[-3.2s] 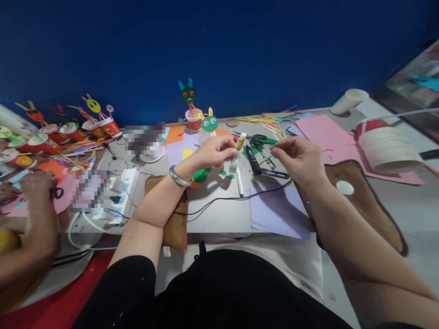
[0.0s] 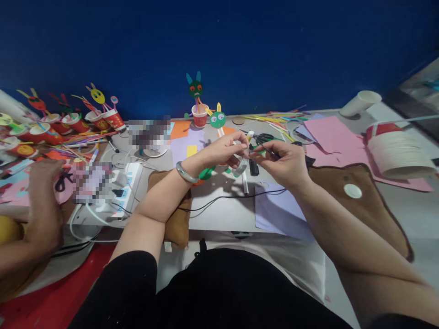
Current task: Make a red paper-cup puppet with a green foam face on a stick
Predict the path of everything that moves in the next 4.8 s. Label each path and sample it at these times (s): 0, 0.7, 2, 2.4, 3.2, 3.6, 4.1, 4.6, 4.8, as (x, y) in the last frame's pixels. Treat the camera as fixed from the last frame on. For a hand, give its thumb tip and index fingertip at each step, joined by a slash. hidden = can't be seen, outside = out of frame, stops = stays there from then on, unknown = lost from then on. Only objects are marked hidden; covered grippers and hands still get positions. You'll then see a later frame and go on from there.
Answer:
roll of clear tape: (240, 166) (240, 167) (238, 166) (238, 166) (240, 161) (240, 160) (247, 157) stops
small dark thread snips: (268, 154) (266, 151) (263, 151) (266, 149) hidden hidden (272, 144) (266, 146) (269, 153)
left hand: (252, 146)/(246, 146) (254, 146)/(246, 144) (247, 153)/(243, 151) (247, 153)/(243, 151) (247, 155)/(248, 149) (239, 156)/(250, 146) (242, 156)/(254, 138) (243, 157)/(254, 140) (244, 158)/(253, 141)

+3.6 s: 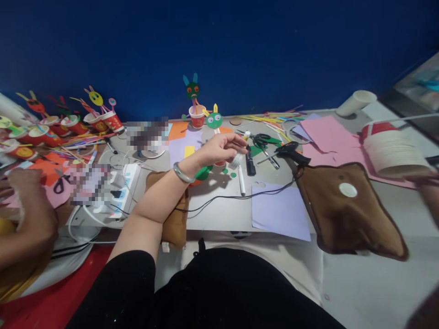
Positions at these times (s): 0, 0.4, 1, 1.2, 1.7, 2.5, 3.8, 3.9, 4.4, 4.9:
roll of clear tape: (237, 160) (243, 157) (241, 156) (242, 157) (244, 158) (245, 167) (232, 179) (231, 177) (239, 171) (240, 163)
small dark thread snips: hidden (267, 145) (261, 147) (264, 153) (275, 153) (295, 134) (265, 138) (264, 139) (266, 150) (261, 158)
left hand: (236, 156)/(246, 146) (238, 156)/(250, 138) (239, 158)/(250, 140) (240, 158)/(249, 142) (240, 157)/(246, 151) (237, 168)/(253, 159) (264, 154)/(241, 161) (264, 152)/(240, 160) (251, 142)/(238, 149) (250, 138)/(238, 147)

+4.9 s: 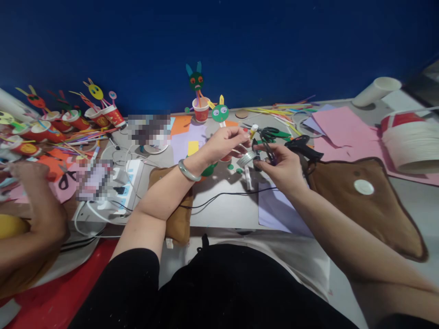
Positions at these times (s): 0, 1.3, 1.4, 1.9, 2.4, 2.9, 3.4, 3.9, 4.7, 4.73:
roll of clear tape: (246, 159) (255, 162) (255, 162) (253, 165) (253, 168) (252, 169) (252, 168) (253, 168) (248, 160) (248, 160)
small dark thread snips: (269, 153) (265, 152) (265, 152) (269, 147) (275, 147) (281, 148) (277, 146) (285, 144) (285, 151) (286, 151)
left hand: (258, 132)/(244, 142) (253, 157)/(255, 134) (256, 157)/(254, 134) (261, 157)/(254, 137) (260, 163)/(255, 142) (265, 161)/(257, 138) (262, 158)/(257, 136) (261, 157)/(258, 134) (253, 148)/(253, 128) (253, 148)/(253, 127)
right hand: (248, 160)/(256, 151) (241, 158)/(258, 158) (241, 157)/(259, 158) (269, 146)/(271, 163) (254, 152)/(269, 162) (257, 156)/(273, 155) (256, 153)/(265, 158) (262, 149)/(268, 158) (252, 158)/(255, 155) (252, 158)/(255, 154)

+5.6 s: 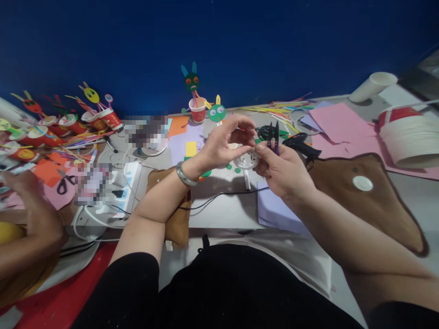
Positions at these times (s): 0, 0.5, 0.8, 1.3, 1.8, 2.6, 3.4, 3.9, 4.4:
roll of clear tape: (247, 158) (247, 154) (248, 155) (250, 153) (250, 152) (251, 154) (253, 149) (253, 153) (249, 144)
small dark thread snips: (274, 140) (275, 139) (278, 140) (287, 141) (287, 140) (297, 154) (291, 139) (291, 140) (304, 137)
left hand: (256, 149)/(253, 128) (251, 150)/(252, 121) (252, 149)/(253, 120) (251, 151)/(253, 120) (249, 152)/(251, 121) (249, 147)/(248, 106) (248, 144)/(249, 107) (250, 145)/(249, 106) (240, 132)/(235, 95)
right hand: (248, 140)/(258, 150) (250, 139)/(261, 151) (253, 138)/(260, 151) (260, 138)/(267, 152) (257, 141)/(271, 150) (263, 156)/(265, 153) (264, 146)/(268, 152) (262, 152)/(278, 156) (262, 146)/(270, 144)

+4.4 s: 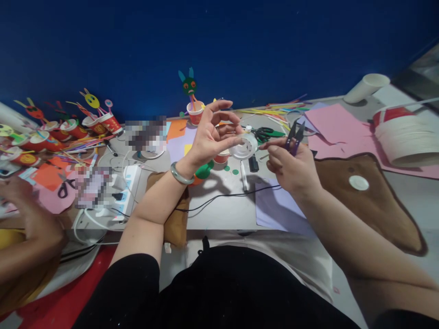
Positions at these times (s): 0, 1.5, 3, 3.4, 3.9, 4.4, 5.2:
small dark thread snips: (294, 139) hidden (226, 185) stops
left hand: (235, 134)/(229, 99) (235, 143)/(243, 133) (230, 125)/(222, 148) (206, 107)/(207, 119) (228, 132)/(221, 135) (222, 145)/(223, 131) (235, 136)/(222, 137)
right hand: (257, 148)/(266, 146) (246, 145)/(253, 142) (231, 134)/(241, 139) (255, 130)/(267, 132) (248, 135)/(257, 138) (231, 145)/(241, 146) (222, 157)/(229, 157)

